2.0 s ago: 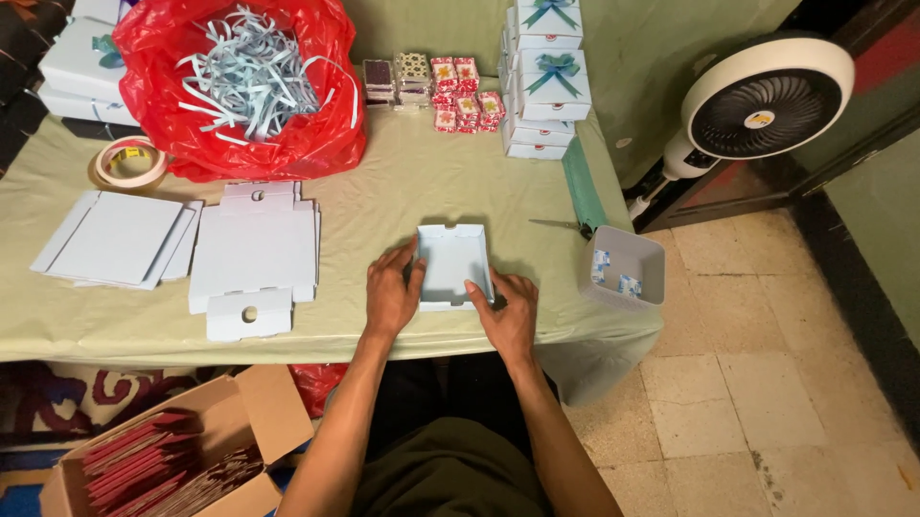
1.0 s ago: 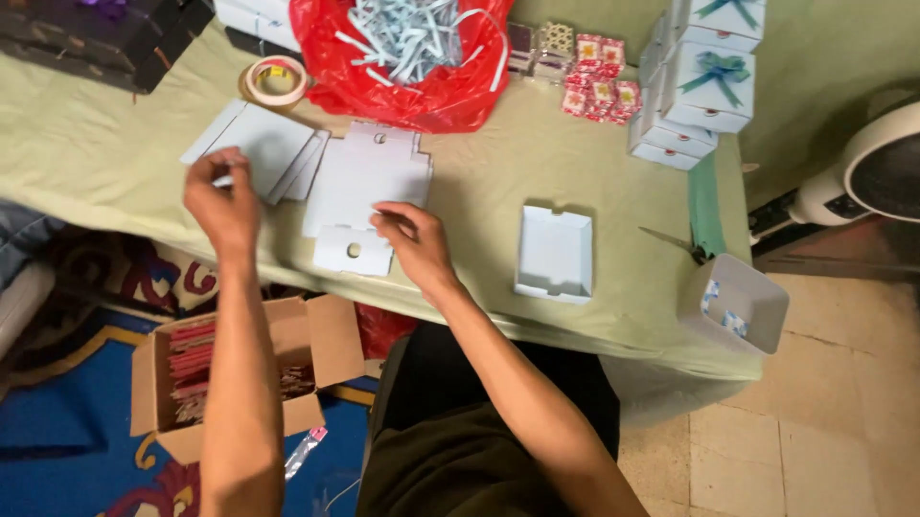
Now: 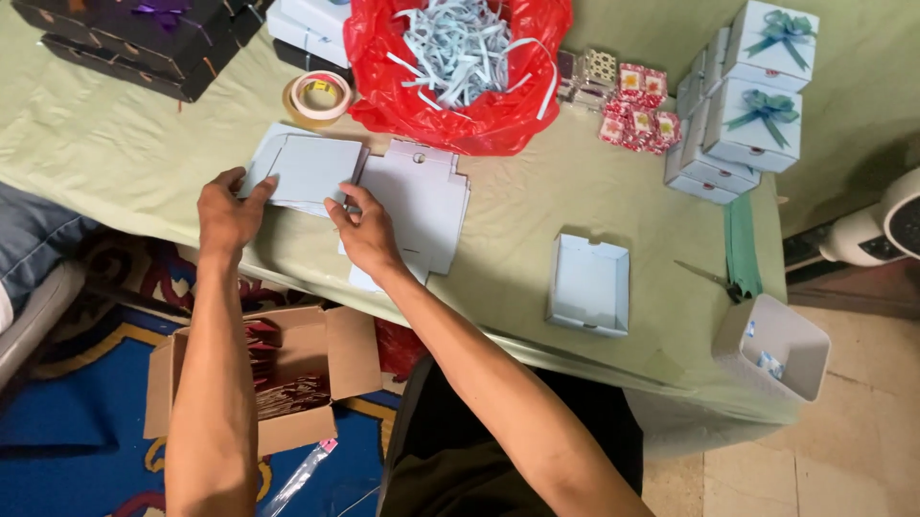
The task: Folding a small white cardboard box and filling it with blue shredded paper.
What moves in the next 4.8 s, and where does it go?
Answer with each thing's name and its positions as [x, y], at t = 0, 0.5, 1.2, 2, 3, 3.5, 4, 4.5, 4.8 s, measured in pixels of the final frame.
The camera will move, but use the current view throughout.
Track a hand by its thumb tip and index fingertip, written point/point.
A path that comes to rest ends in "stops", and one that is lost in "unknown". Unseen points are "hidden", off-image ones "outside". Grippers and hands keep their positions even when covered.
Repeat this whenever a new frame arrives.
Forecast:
white cardboard box tray: [589, 284] [589, 284] [589, 284] [589, 284] [589, 284] [599, 288] [626, 305] [628, 306] [619, 303]
white cardboard box sleeve: [305, 169] [481, 228] [640, 296] [643, 303] [576, 244] [540, 255] [542, 278] [539, 274] [540, 271]
left hand: [266, 181]/[238, 172] [435, 232]/[415, 197] [633, 297]/[586, 264] [623, 298]/[617, 287] [561, 273]/[572, 248] [525, 292]/[549, 261] [532, 338]/[559, 256] [531, 330]/[561, 244] [533, 323]/[566, 242]
right hand: [326, 202]/[341, 185] [505, 236]/[524, 220] [663, 283]/[670, 278] [690, 304]/[698, 275] [599, 324]/[658, 296] [565, 330]/[641, 290] [621, 371]/[680, 291] [587, 317]/[657, 259] [584, 324]/[641, 256]

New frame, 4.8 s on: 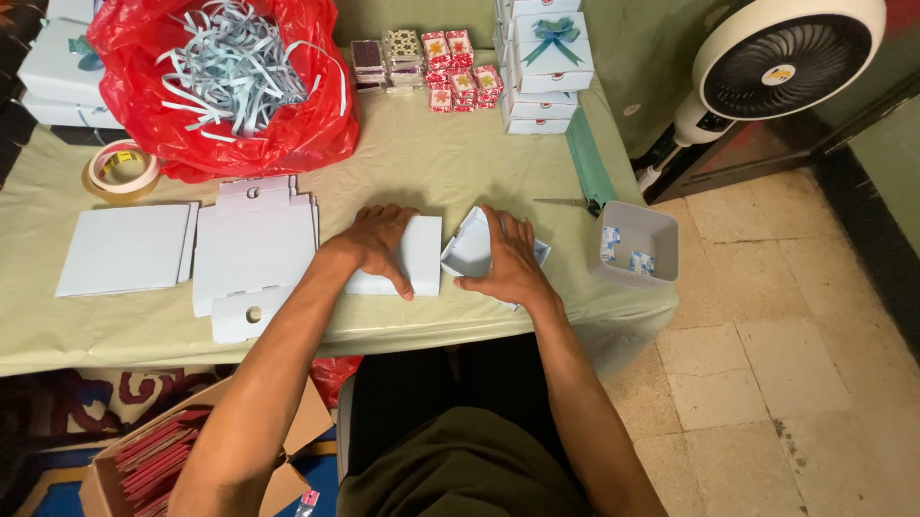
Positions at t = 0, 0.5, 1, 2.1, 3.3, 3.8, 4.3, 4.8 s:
white cardboard box tray: [490, 254] [484, 263] [481, 267] [476, 269] [472, 268] [459, 286] [451, 288] [451, 290]
white cardboard box sleeve: [397, 254] [398, 254] [407, 246] [408, 242] [409, 241] [434, 213] [444, 211] [446, 213]
left hand: [408, 305]/[419, 218] [410, 302]/[420, 217] [411, 298]/[382, 197] [417, 296]/[369, 199] [415, 294]/[369, 201] [403, 257]/[389, 190] [421, 256]/[413, 212] [416, 255]/[410, 216]
right hand: [456, 287]/[485, 205] [455, 306]/[467, 218] [439, 309]/[467, 222] [441, 306]/[459, 227] [437, 302]/[456, 216] [448, 272]/[482, 229] [475, 273]/[482, 223] [482, 271]/[480, 225]

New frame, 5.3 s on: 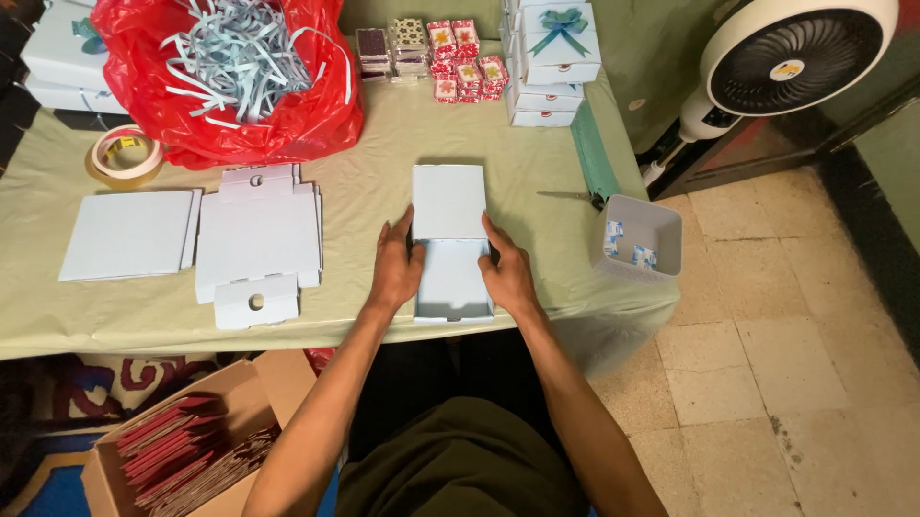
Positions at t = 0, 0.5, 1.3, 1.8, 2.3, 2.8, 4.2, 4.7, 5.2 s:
bunch of blue shredded paper: hidden hidden hidden hidden hidden hidden [253, 47] [245, 21] outside
left hand: [419, 246]/[413, 207] [417, 244]/[412, 208] [418, 242]/[413, 208] [423, 242]/[417, 209] [425, 240]/[419, 208] [433, 243]/[416, 204] [376, 221]/[374, 205] [384, 220]/[381, 212] [327, 179]/[331, 183]
right hand: [485, 260]/[483, 214] [485, 258]/[483, 214] [487, 254]/[484, 213] [489, 251]/[486, 212] [490, 252]/[486, 211] [486, 245]/[490, 203] [279, 57]/[270, 54] unknown

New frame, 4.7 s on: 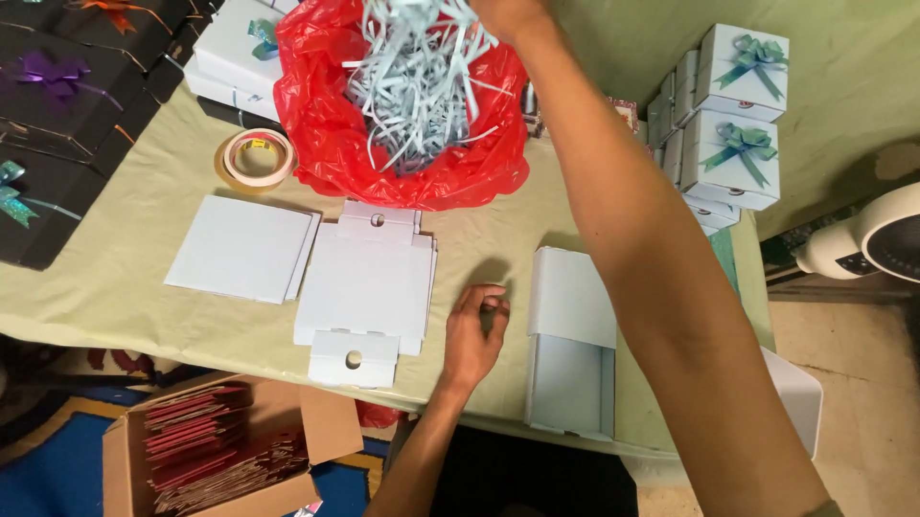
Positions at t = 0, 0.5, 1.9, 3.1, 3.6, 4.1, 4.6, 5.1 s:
bunch of blue shredded paper: [428, 68] [439, 42] [476, 25] [481, 26] [506, 24] [557, 45] [615, 97] [755, 198]
left hand: [505, 306]/[503, 295] [476, 265]/[478, 270] [389, 87]/[388, 86] [409, 94]/[432, 73] [460, 7]/outside [553, 31]/outside [641, 90]/[615, 38] [759, 139]/[758, 159]

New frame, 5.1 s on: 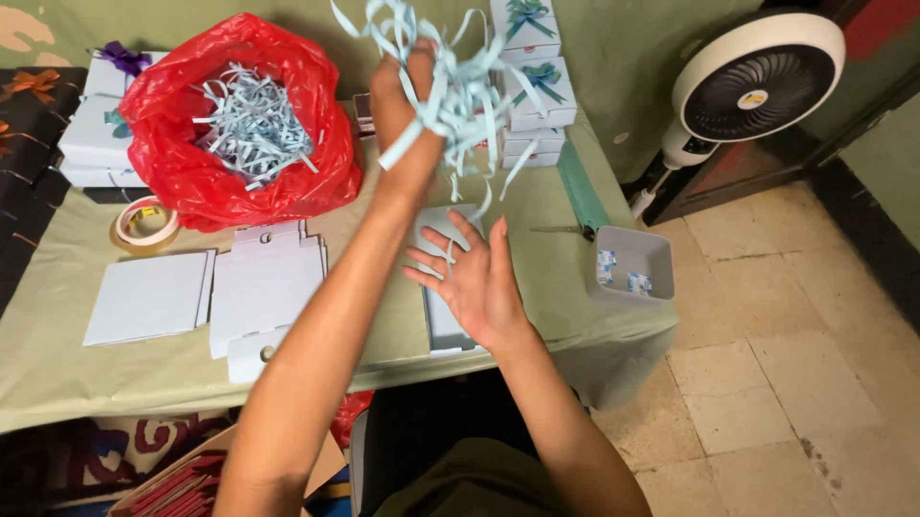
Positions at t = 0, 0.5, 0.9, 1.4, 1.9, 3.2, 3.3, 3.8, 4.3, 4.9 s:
bunch of blue shredded paper: [453, 89] [520, 201] [512, 213] [496, 240] [533, 243] [445, 270] [441, 267] [436, 258] [462, 303] [469, 306]
left hand: [419, 45]/[441, 62] [514, 236]/[515, 235] [511, 260]/[505, 229] [408, 235]/[433, 234] [397, 239]/[438, 231] [418, 248]/[426, 242] [415, 248]/[421, 239] [407, 242]/[410, 229] [464, 295]/[459, 280] [481, 318]/[467, 281]
right hand: [504, 223]/[447, 215] [484, 211]/[514, 174] [498, 208]/[505, 204] [490, 220]/[493, 230] [523, 206]/[514, 212] [462, 296]/[480, 256] [472, 302]/[485, 275] [478, 311]/[476, 302] [490, 319]/[490, 297] [504, 294]/[514, 283]

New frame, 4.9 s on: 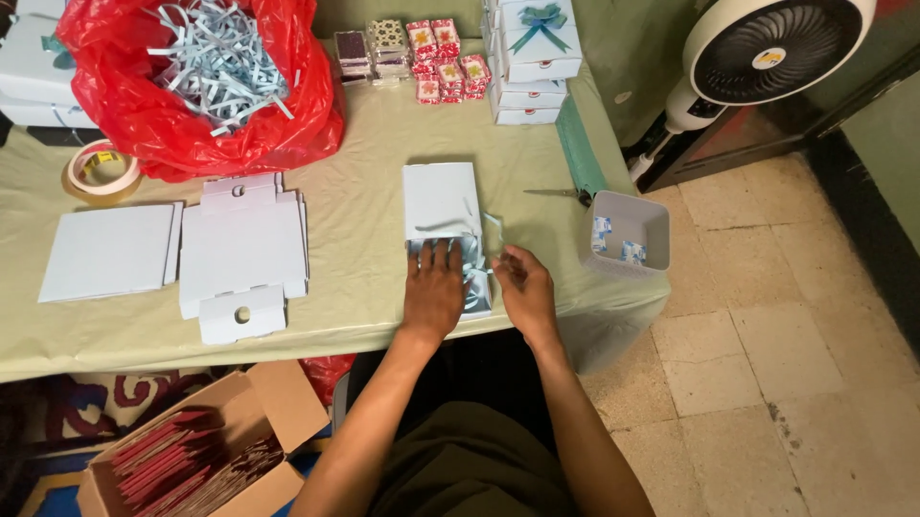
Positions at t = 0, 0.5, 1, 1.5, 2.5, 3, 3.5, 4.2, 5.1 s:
left hand: [470, 283]/[456, 244] [489, 281]/[464, 261] [471, 294]/[459, 262] [473, 285]/[465, 242] [470, 309]/[454, 235] [431, 288]/[419, 254] [468, 309]/[447, 268] [477, 321]/[444, 266] [477, 323]/[442, 256]
right hand: [495, 259]/[505, 248] [467, 272]/[457, 257] [464, 265]/[453, 261] [470, 270]/[461, 271] [462, 329]/[456, 270] [467, 324]/[454, 270] [470, 328]/[455, 266] [464, 331]/[450, 254] [463, 344]/[448, 250]

